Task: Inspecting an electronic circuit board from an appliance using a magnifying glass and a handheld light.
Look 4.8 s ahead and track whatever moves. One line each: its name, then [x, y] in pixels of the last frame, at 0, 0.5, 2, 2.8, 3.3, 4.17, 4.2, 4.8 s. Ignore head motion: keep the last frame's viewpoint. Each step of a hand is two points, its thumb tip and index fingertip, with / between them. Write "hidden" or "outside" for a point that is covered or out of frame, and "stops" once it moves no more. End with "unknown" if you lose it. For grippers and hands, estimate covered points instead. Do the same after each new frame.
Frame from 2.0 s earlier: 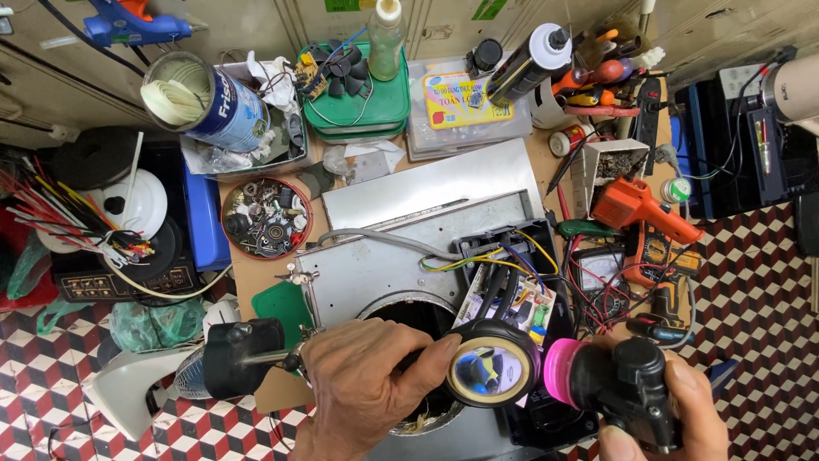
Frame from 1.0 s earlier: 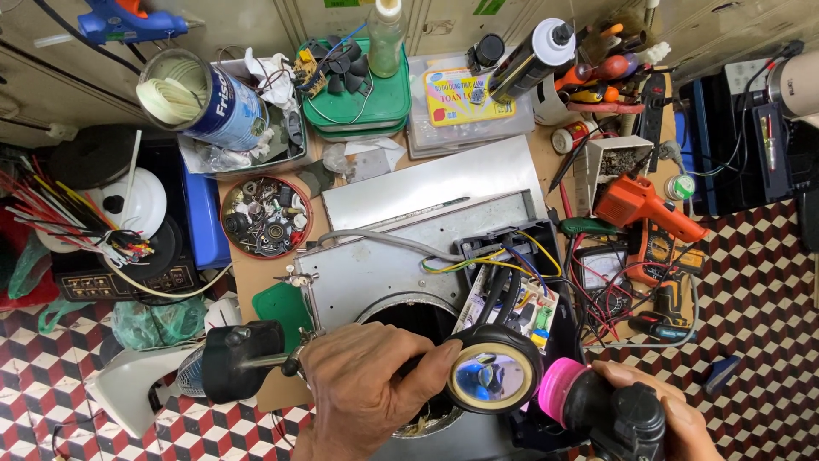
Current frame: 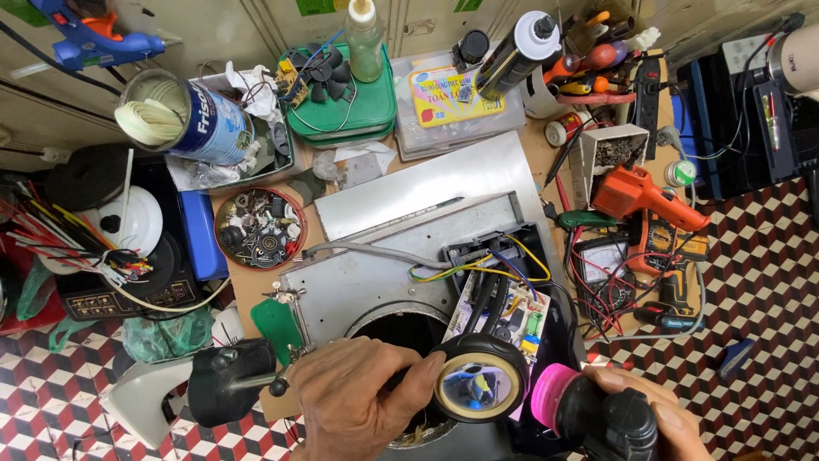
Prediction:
black magnifying glass on a stand: [479, 380] [490, 385] [483, 383] [481, 386] [478, 393] outside outside hidden
black flashlight with pink rim: [596, 412] [593, 415] [610, 417] [611, 412] [608, 416] [627, 425] [627, 426] [590, 435]
left hand: [442, 349]/[408, 369] [443, 351]/[410, 372] [451, 351]/[415, 372] [450, 349]/[414, 374] [441, 344]/[414, 369] [340, 322]/[329, 351] [328, 325]/[324, 355] outside
right hand: [639, 410]/[620, 389] [642, 400]/[610, 373] [634, 423]/[620, 376] [649, 416]/[633, 378] [591, 444]/[656, 384] outside/[695, 404] outside/[693, 405] outside/[652, 402]

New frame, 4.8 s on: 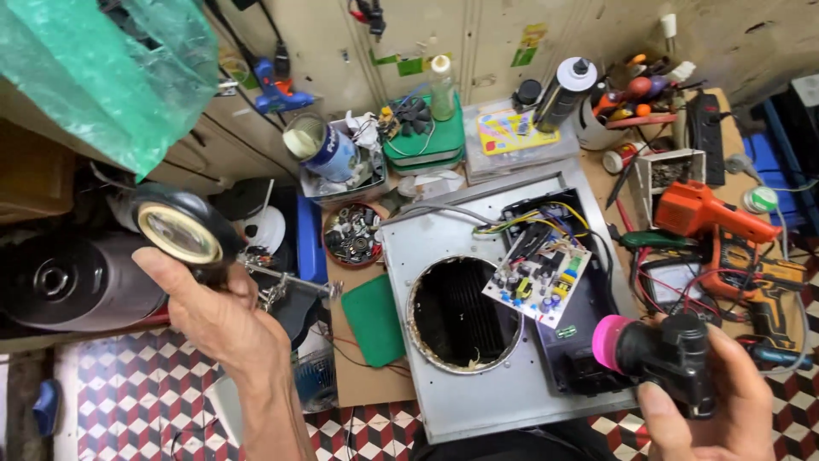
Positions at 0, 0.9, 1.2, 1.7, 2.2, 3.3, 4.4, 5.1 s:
black magnifying glass on a stand: [183, 229] [367, 303] [372, 306] stops
black flashlight with pink rim: [655, 356] [655, 338] [668, 302] [695, 278] [653, 305] [650, 346] [652, 252] [657, 233]
white circuit board with wires: [537, 273] [537, 273] [537, 273] [537, 273] [553, 276] [556, 282] [560, 274] [569, 274]
left hand: [141, 258]/[219, 238] [391, 294]/[387, 286] [377, 341]/[350, 330] [501, 316]/[477, 281] [531, 330]/[522, 314] [531, 324]/[501, 294] [552, 293]/[533, 277] [540, 261]/[539, 235]
right hand: [647, 378]/[714, 326] [647, 366]/[718, 310] [657, 338]/[717, 270] [694, 314]/[734, 239] [653, 342]/[683, 272] [640, 381]/[684, 318] [642, 286]/[691, 220] [648, 263]/[692, 198]

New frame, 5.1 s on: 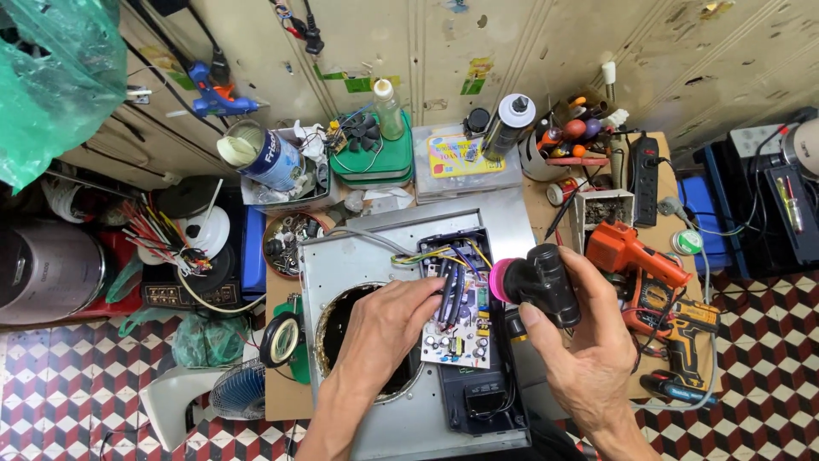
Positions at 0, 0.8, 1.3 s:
left hand: [437, 302]/[438, 276] [426, 273]/[430, 258] [431, 272]/[433, 254]

